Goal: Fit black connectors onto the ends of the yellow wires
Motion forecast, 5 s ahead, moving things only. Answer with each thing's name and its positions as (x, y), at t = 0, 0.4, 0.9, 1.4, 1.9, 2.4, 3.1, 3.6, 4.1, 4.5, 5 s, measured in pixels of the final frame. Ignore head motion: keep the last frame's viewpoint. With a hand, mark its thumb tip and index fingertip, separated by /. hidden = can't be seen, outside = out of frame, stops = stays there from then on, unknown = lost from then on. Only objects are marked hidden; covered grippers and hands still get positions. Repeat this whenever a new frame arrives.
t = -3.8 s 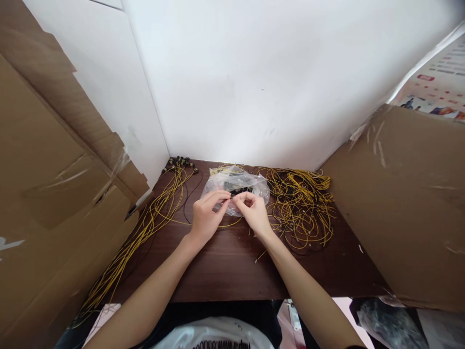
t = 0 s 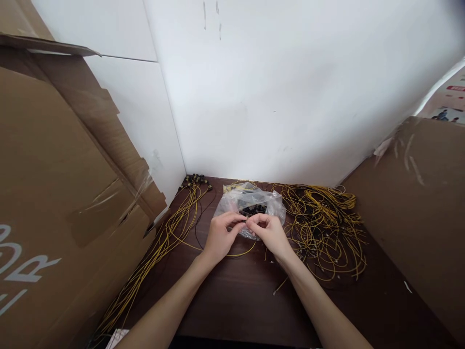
small black connector: (246, 222) (244, 218) (247, 220) (246, 218) (246, 216) (247, 218) (248, 220) (247, 215) (245, 213) stops
left hand: (245, 223)/(249, 222) (244, 220)/(246, 217) (246, 223)/(249, 219) (245, 222)/(247, 218) (247, 221)/(248, 215) (248, 222)/(249, 218) (247, 222)/(251, 219) (247, 220)/(247, 213) (245, 216)/(243, 211) stops

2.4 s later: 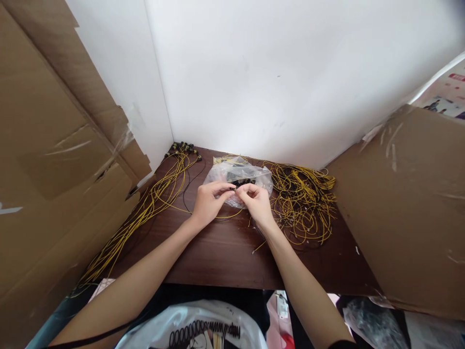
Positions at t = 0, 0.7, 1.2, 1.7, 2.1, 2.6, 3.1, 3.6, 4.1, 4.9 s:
left hand: (235, 192)/(236, 189) (234, 193)/(238, 190) (234, 190)/(234, 184) (233, 186)/(231, 182) stops

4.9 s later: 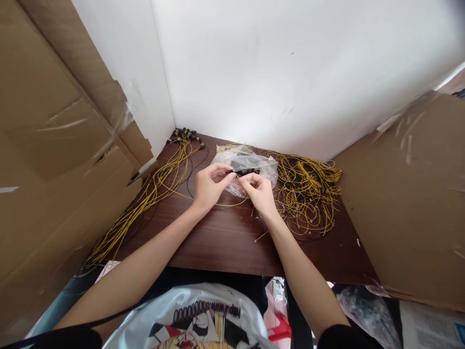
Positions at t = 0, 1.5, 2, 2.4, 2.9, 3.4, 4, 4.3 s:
yellow wire: (228, 206) (222, 212) (224, 212) (223, 212) (226, 208) (222, 210) (214, 192) (219, 193)
small black connector: (232, 172) (232, 174) (232, 174) (232, 174) (233, 173) (233, 173) (226, 161) (232, 166)
left hand: (237, 176)/(234, 171) (236, 178)/(233, 173) (236, 178)/(233, 174) (235, 178)/(233, 174) (236, 178)/(233, 173) (236, 178)/(234, 171) (227, 161)/(229, 160) (231, 167)/(232, 164)
right hand: (239, 178)/(240, 184) (231, 186)/(233, 177) (235, 182)/(233, 179) (236, 183)/(234, 179) (237, 181)/(234, 180) (238, 179)/(235, 181) (239, 160)/(238, 165) (239, 166)/(238, 170)

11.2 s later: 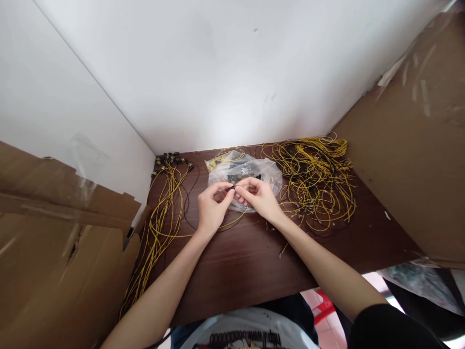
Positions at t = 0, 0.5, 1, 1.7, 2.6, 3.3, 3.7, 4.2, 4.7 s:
left hand: (234, 192)/(234, 187) (236, 190)/(236, 185) (235, 191)/(235, 186) (237, 192)/(235, 185) (234, 189)/(234, 184) (226, 187)/(226, 183) (225, 187)/(231, 189) (235, 189)/(238, 186) (235, 191)/(237, 188)

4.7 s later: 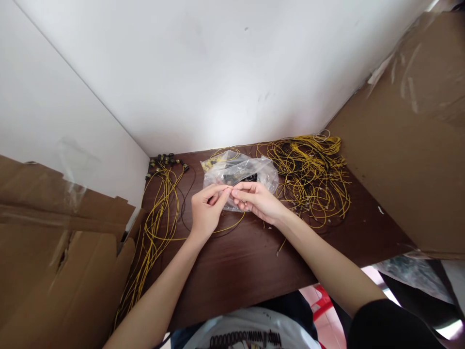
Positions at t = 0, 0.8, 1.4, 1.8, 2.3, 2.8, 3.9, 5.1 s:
yellow wire: (227, 230) (227, 229) (226, 230) (225, 230) (226, 228) (226, 229) (225, 225) (229, 217)

